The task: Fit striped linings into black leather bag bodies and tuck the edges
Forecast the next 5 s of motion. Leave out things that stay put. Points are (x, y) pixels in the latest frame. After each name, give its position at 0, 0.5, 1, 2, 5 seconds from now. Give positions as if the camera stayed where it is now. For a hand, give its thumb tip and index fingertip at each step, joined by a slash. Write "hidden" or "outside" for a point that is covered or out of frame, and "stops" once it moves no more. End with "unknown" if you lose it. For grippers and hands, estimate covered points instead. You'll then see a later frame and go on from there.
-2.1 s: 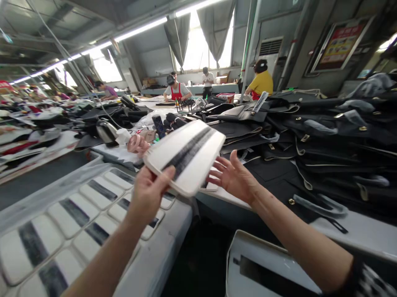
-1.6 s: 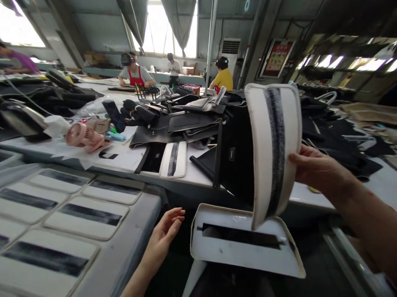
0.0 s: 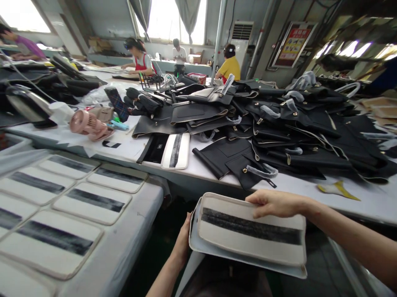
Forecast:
white lining with black stripe: (251, 229) (239, 229) (243, 229) (253, 230) (254, 224)
black leather bag body with pale base: (245, 256) (238, 250) (239, 244) (248, 244) (257, 232)
left hand: (190, 212)/(200, 210) (190, 212)/(197, 209) (190, 211)/(198, 207) (193, 211)/(199, 208) (285, 256)/(298, 248)
right hand: (256, 220)/(254, 221) (245, 218)/(229, 203) (220, 239)/(207, 221) (210, 230)/(203, 210) (268, 245)/(268, 220)

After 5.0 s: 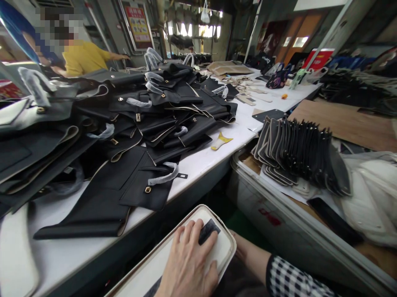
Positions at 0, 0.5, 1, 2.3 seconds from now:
white lining with black stripe: (174, 264) (183, 256) (191, 248) (174, 271)
black leather bag body with pale base: (180, 272) (189, 265) (198, 259) (180, 281)

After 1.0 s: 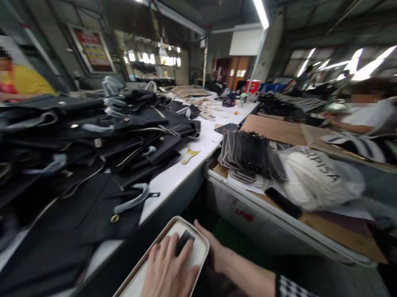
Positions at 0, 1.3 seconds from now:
white lining with black stripe: (163, 268) outside
black leather bag body with pale base: (171, 276) outside
right hand: (192, 221)/(180, 236) (190, 237)/(183, 233)

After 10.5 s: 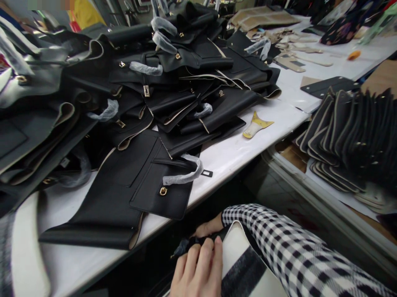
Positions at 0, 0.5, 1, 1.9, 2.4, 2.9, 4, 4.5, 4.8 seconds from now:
white lining with black stripe: (233, 276) outside outside outside outside outside outside outside outside
black leather bag body with pale base: (214, 268) (212, 296) outside outside outside outside outside outside outside
left hand: (209, 260)/(220, 241) (211, 270)/(221, 243) (194, 286)/(206, 270) outside outside outside outside outside outside

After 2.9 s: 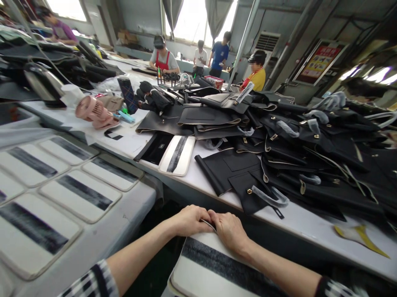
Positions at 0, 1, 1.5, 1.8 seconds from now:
white lining with black stripe: (223, 269) (214, 263) stops
black leather bag body with pale base: (220, 280) (179, 254) stops
left hand: (211, 230)/(214, 229) (203, 228)/(204, 227) (199, 251)/(200, 245) (198, 244)/(198, 241)
right hand: (211, 211)/(212, 227) (204, 208)/(209, 229) (198, 212)/(206, 236) (195, 218)/(204, 238)

